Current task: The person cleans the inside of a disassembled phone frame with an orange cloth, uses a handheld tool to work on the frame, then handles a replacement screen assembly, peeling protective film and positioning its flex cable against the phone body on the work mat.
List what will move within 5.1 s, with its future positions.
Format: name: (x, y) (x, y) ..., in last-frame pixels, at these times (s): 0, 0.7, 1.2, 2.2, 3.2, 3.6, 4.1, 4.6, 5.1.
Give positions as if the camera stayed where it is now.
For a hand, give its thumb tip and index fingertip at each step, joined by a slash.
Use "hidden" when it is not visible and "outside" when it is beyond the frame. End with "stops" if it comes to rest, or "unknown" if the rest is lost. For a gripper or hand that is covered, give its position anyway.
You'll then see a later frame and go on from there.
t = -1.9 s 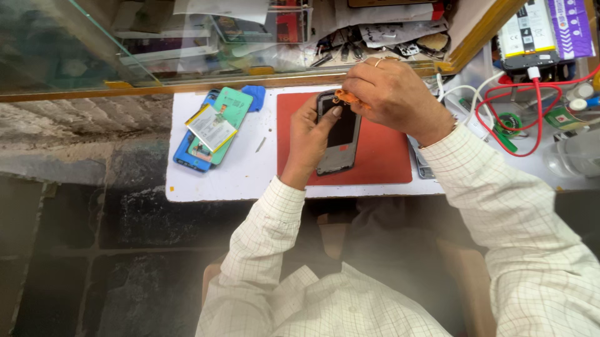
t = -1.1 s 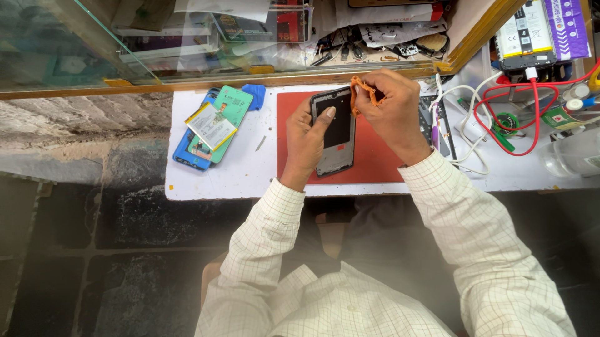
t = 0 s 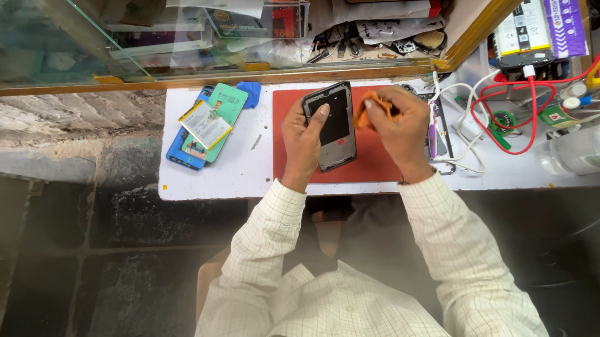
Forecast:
disassembled phone frame: (333, 126) (333, 128) (325, 126) (290, 149) (278, 156) (338, 119) (335, 127) (327, 127) (310, 124)
orange cloth: (369, 107) (358, 98) (354, 133) (341, 144) (358, 127) (362, 128) (378, 113) (360, 106) (346, 143)
left hand: (325, 107)/(326, 96) (329, 110)/(327, 95) (316, 110)/(312, 94) (266, 157)/(249, 147) (347, 128)/(359, 119) (347, 121)/(353, 108) (342, 108)/(350, 93) (322, 109)/(324, 90) (297, 107)/(295, 89)
right hand: (371, 104)/(371, 101) (357, 90)/(355, 90) (357, 130)/(357, 123) (342, 137)/(344, 135) (353, 127)/(362, 115) (361, 126)/(364, 119) (373, 106)/(377, 99) (358, 103)/(363, 97) (344, 143)/(346, 137)

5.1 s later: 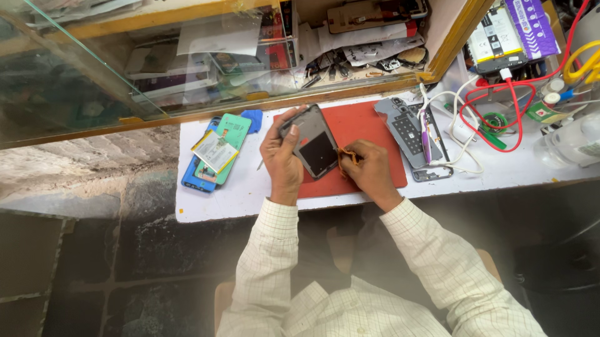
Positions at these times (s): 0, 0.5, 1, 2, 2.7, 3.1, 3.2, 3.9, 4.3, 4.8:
disassembled phone frame: (310, 142) (292, 150) (327, 151) (324, 151) (334, 148) (339, 146) (333, 146) (313, 132) (313, 127) (309, 130)
orange cloth: (347, 157) (343, 148) (374, 131) (362, 141) (304, 141) (291, 153) (294, 146) (312, 104) (312, 102) (314, 111)
left hand: (297, 128)/(293, 111) (272, 151)/(257, 132) (303, 158)/(301, 144) (305, 161)/(302, 144) (308, 162)/(305, 142) (301, 164)/(302, 139) (290, 153)/(296, 130) (286, 120)/(307, 91) (274, 120)/(311, 92) (286, 120)/(307, 99)
right hand: (345, 157)/(346, 151) (338, 148)/(342, 147) (371, 129)/(375, 125) (360, 138)/(362, 133) (311, 160)/(306, 144) (309, 167)/(293, 148) (304, 172)/(293, 150) (320, 114)/(316, 104) (323, 114)/(315, 103) (323, 127)/(316, 111)

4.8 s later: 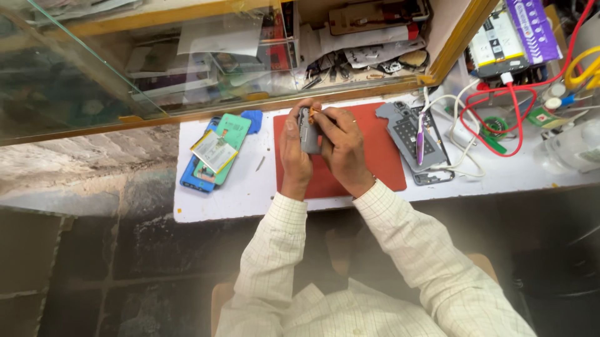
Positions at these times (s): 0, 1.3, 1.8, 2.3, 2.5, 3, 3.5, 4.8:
disassembled phone frame: (308, 132) (318, 137) (320, 137) (316, 141) (317, 141) (307, 145) (308, 149) (328, 174)
orange cloth: (314, 112) (333, 158) (348, 131) (334, 160) (339, 160) (352, 159) (365, 159) (351, 183)
left hand: (286, 122)/(308, 101) (267, 124)/(295, 104) (279, 120)/(295, 104) (275, 130)/(290, 112) (267, 137)/(288, 115) (277, 138)/(290, 117) (268, 152)/(270, 135) (321, 199)/(309, 184)
right hand: (323, 129)/(316, 113) (345, 165)/(336, 156) (356, 133)/(349, 126) (343, 176)/(332, 158) (295, 163)/(287, 148) (333, 142)/(323, 130) (369, 158)/(364, 149) (353, 174)/(349, 169)

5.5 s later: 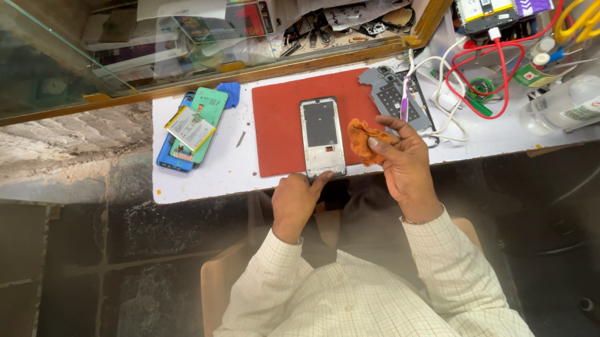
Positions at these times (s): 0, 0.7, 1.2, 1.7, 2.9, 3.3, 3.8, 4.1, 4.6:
orange cloth: (368, 141) (349, 150) (370, 154) (387, 160) (360, 158) (356, 156) (366, 152) (369, 151) (392, 138)
left hand: (333, 173)/(307, 196) (329, 132)/(338, 142) (357, 146)/(355, 146) (374, 163)/(365, 148) (329, 162)/(342, 162) (351, 157)/(336, 147) (350, 140)/(345, 134) (371, 150)/(368, 133) (362, 158)/(392, 130)
right hand: (374, 141)/(378, 119) (373, 151)/(377, 133) (367, 163)/(367, 140) (396, 151)/(382, 140) (379, 160)/(378, 161) (382, 156)/(379, 158) (381, 147)/(377, 142) (380, 149)/(376, 141) (371, 159)/(396, 126)

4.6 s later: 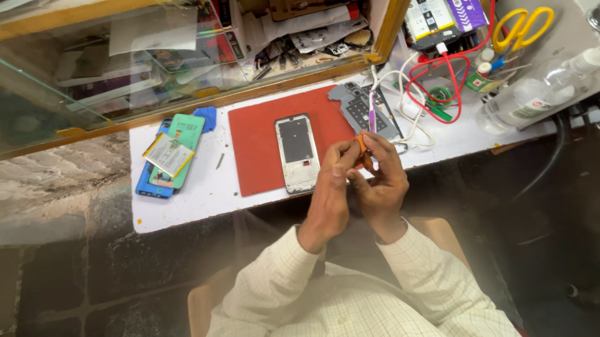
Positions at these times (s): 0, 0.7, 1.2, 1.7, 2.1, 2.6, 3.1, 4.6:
disassembled phone frame: (297, 154) (297, 154) (302, 152) (287, 165) (282, 149) (268, 149) (271, 145) (102, 249)
orange cloth: (362, 148) outside outside (558, 99) (336, 132) (294, 111) (291, 117) (70, 241)
left hand: (335, 169)/(362, 141) (291, 147)/(257, 119) (280, 133)/(264, 124) (279, 129)/(287, 122) (272, 116)/(279, 113) (277, 120)/(286, 116) (283, 122)/(285, 119) (48, 259)/(29, 244)
right hand: (346, 169)/(366, 137) outside outside/(596, 46) (522, 101)/(517, 104) (339, 119)/(334, 115) (292, 123)/(293, 113) (295, 138)/(290, 123) (389, 138)/(393, 131)

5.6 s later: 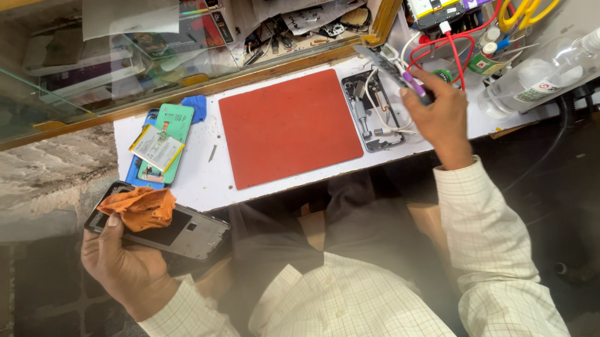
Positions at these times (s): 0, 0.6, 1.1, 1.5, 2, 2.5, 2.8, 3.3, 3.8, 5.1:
disassembled phone frame: (161, 225) (233, 183) (257, 160) (267, 141) (271, 134) (274, 134) stops
orange cloth: (141, 208) (230, 159) (261, 137) (270, 117) (276, 108) (280, 113) (281, 108) (273, 111) stops
grey phone back cover: (389, 67) (381, 90) stops
purple and white toothbrush: (405, 75) (370, 85) (366, 80) stops
grey handheld rotary tool: (362, 120) (362, 120) (355, 104) (358, 109) (339, 134) (336, 138) (345, 134) (292, 117) (292, 114) (285, 116)
left hand: (116, 217)/(107, 202) (206, 159)/(198, 149) (237, 134)/(236, 126) (247, 114)/(247, 108) (254, 106)/(252, 98) (259, 107)/(255, 98) stops
right hand: (403, 92)/(412, 74) (365, 122)/(384, 107) (352, 122)/(363, 112) (363, 127)/(369, 109) (359, 129)/(354, 120) (336, 138)/(334, 131) (329, 134)/(331, 132) (293, 118)/(293, 102) (290, 114)/(291, 100) (288, 115)/(287, 101)

